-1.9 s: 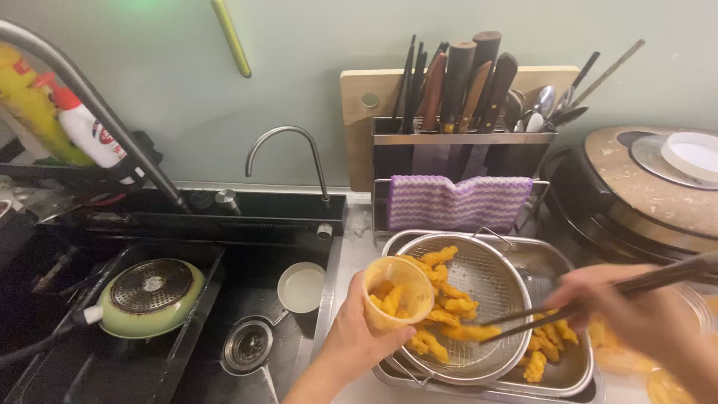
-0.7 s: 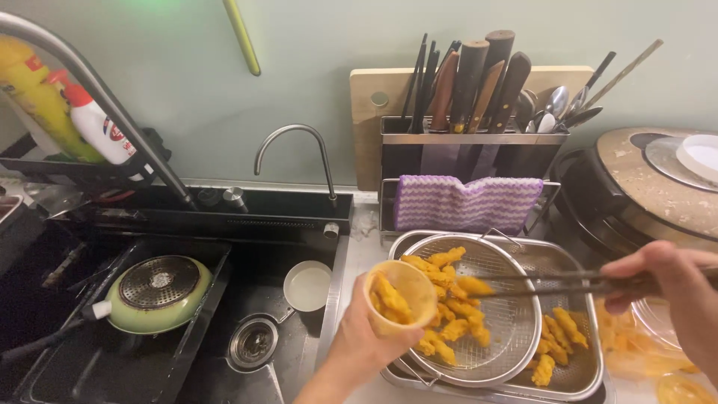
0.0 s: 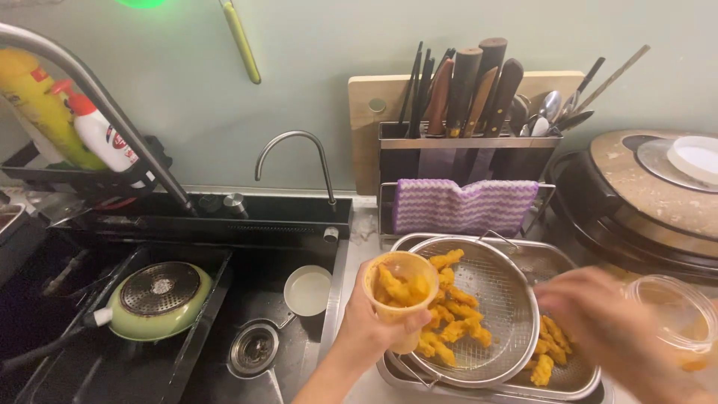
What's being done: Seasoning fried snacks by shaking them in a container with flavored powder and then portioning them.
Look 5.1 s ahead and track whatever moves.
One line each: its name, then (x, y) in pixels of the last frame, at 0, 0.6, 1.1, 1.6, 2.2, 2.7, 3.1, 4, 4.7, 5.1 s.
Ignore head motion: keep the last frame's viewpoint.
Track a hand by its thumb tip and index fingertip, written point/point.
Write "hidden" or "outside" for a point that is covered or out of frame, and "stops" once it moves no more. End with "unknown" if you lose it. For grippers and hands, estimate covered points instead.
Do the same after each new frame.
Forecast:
clear plastic shaker cup with fried snacks: (402, 296) (436, 319) (594, 359) (618, 375) (624, 366) (662, 362) (643, 352) (596, 339) (623, 350) (642, 357)
pair of long dark chopsticks: (521, 309) (491, 339) stops
golden fried snack strip: (394, 286) (430, 302) (584, 345) (606, 369) (612, 358) hidden hidden hidden hidden hidden
white plastic spoon: hidden hidden hidden hidden (668, 305) (700, 319) (711, 330) (650, 316) (690, 309) (672, 319)
left hand: (428, 316)/(400, 260) (458, 332)/(438, 272) (637, 389)/(582, 311) outside/(589, 327) (668, 403)/(604, 325) (713, 394)/(648, 323) (690, 377)/(627, 312) (633, 356)/(592, 305) (665, 374)/(616, 314) (686, 387)/(630, 317)
right hand: (546, 309)/(541, 294) (530, 362)/(497, 327) (659, 347)/(629, 341) (647, 321)/(648, 318) outside/(711, 280) outside outside (644, 313)/(646, 310) outside outside

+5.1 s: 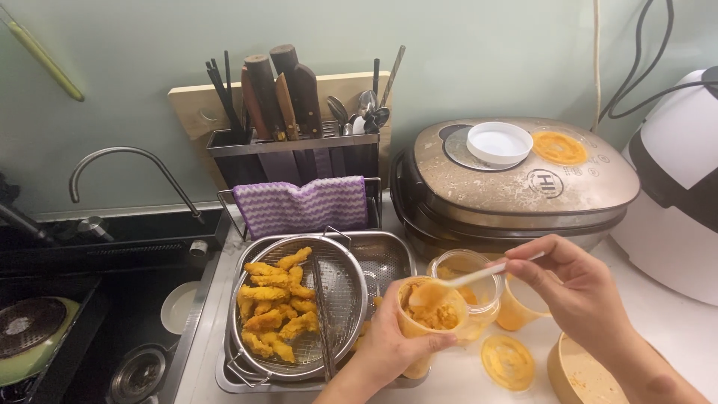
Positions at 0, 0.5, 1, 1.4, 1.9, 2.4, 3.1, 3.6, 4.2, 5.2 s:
clear plastic shaker cup with fried snacks: (430, 320) (443, 328) (475, 367) (472, 365) (479, 372) (469, 370) (480, 376) (470, 377) (462, 370) (470, 371)
white plastic spoon: (462, 281) (503, 267) hidden hidden hidden hidden hidden hidden hidden hidden
powder-coated clear cup lid: (507, 361) (507, 361) (514, 349) (542, 328) (480, 364) (475, 367) (480, 369) (473, 373) (464, 364) (472, 366)
left hand: (452, 340)/(430, 285) (467, 353)/(443, 296) (496, 403)/(452, 331) outside/(451, 331) (458, 401)/(451, 340) (449, 353)/(454, 343) (471, 384)/(454, 321) (458, 386)/(442, 343) (446, 384)/(431, 354) (476, 402)/(451, 325)
right hand: (519, 269)/(514, 260) (537, 255)/(540, 243) (507, 391)/(508, 372) (570, 336)/(578, 318) (496, 344)/(497, 332) (485, 369)/(468, 333) (467, 402)/(468, 330) (500, 369)/(490, 353) (481, 386)/(499, 339) (503, 343)/(481, 338)

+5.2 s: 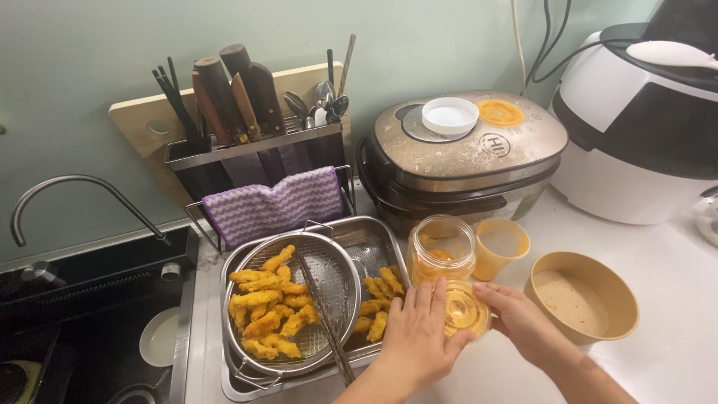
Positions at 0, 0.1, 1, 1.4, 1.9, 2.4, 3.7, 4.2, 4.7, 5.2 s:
clear plastic shaker cup with fried snacks: (460, 315) (461, 315) (462, 320) (474, 272) (370, 285) (381, 253) (404, 232) (392, 247) (382, 264) (369, 276)
powder-coated clear cup lid: (461, 310) (461, 309) (462, 314) (504, 243) (386, 244) (405, 209) (428, 193) (415, 203) (397, 223) (384, 235)
left hand: (471, 337)/(437, 280) (477, 341)/(436, 280) (471, 348)/(439, 279) (367, 268)/(393, 264) (287, 283)/(338, 259) (285, 283)/(338, 261) (292, 283)/(336, 267) (297, 284)/(340, 269) (301, 280)/(344, 268) (296, 287)/(339, 270)
right hand: (482, 285)/(462, 288) (480, 283)/(459, 288) (481, 315)/(466, 282) (510, 280)/(500, 242) (400, 268)/(391, 245) (421, 236)/(415, 218) (442, 215)/(420, 200) (435, 219)/(411, 208) (422, 241)/(411, 224) (399, 257)/(391, 237)

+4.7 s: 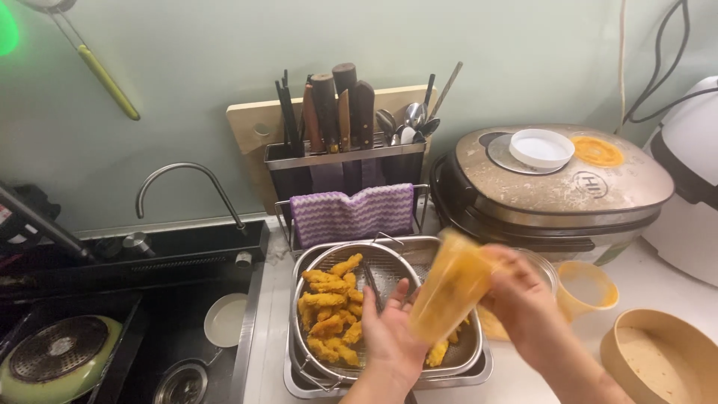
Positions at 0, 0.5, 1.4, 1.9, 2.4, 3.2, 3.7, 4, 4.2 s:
clear plastic shaker cup with fried snacks: (450, 288) (435, 298) (480, 261) (450, 283) (458, 285) stops
powder-coated clear cup lid: (471, 249) (456, 259) (512, 224) (474, 252) (488, 253) stops
left hand: (364, 288)/(407, 284) (358, 294)/(401, 286) (356, 292)/(390, 290) (445, 310)/(429, 282) (378, 280)/(454, 279) (366, 284)/(428, 278) (367, 286)/(426, 280) (364, 284)/(420, 281) (376, 279)/(426, 281)
right hand: (498, 273)/(485, 253) (470, 284)/(462, 262) (529, 247)/(516, 233) (488, 274)/(473, 248) (491, 284)/(487, 255) (497, 278)/(488, 252) (497, 276)/(486, 254) stops

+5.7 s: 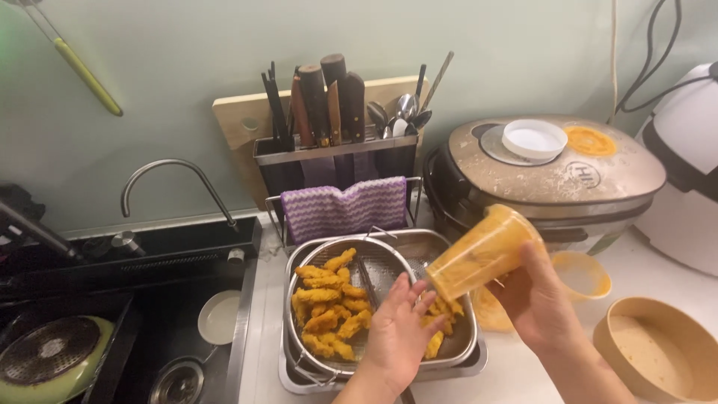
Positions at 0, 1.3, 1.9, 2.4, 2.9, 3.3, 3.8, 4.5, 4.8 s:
clear plastic shaker cup with fried snacks: (480, 255) (479, 263) (451, 290) (449, 293) (446, 289) (473, 263) (470, 268) (446, 284) (438, 286)
powder-coated clear cup lid: (517, 227) (517, 227) (477, 258) (473, 259) (470, 255) (507, 231) (502, 235) (471, 249) (461, 255)
left hand: (400, 281)/(410, 274) (374, 278)/(443, 277) (355, 286)/(411, 284) (360, 285)/(411, 282) (359, 282)/(412, 277) (359, 282)/(409, 280) (360, 282)/(408, 279) (378, 277)/(410, 277) (433, 308)/(420, 285)
right hand: (529, 243)/(505, 225) (524, 260)/(521, 231) (481, 285)/(475, 256) (480, 279)/(472, 257) (479, 275)/(469, 254) (519, 253)/(494, 230) (512, 255)/(494, 241) (480, 266)/(472, 246) (475, 272)/(456, 250)

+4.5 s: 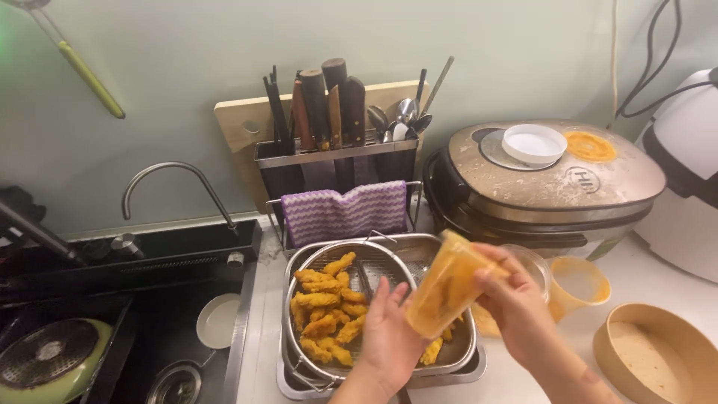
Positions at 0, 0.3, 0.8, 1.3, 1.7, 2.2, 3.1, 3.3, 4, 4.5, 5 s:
clear plastic shaker cup with fried snacks: (449, 287) (441, 289) (483, 261) (489, 260) (449, 288) (445, 290) (442, 294) (457, 304) (490, 269) (476, 279) (459, 291)
powder-coated clear cup lid: (475, 252) (463, 259) (517, 224) (527, 226) (473, 253) (471, 257) (459, 262) (484, 271) (528, 235) (511, 242) (486, 254)
left hand: (380, 279)/(413, 279) (435, 310)/(422, 288) (380, 278)/(451, 286) (361, 284)/(415, 285) (358, 285)/(411, 288) (360, 283)/(409, 282) (431, 311)/(425, 291) (416, 291)/(461, 327) (365, 285)/(419, 288) (373, 286)/(413, 289) (381, 287)/(416, 290)
right hand: (483, 270)/(475, 250) (478, 276)/(459, 253) (543, 249)/(519, 229) (543, 254)/(528, 239) (491, 274)/(480, 254) (481, 278)/(471, 258) (484, 294)/(469, 254) (493, 305)/(473, 243) (544, 259)/(515, 237) (528, 266)/(506, 244) (504, 280)/(496, 258)

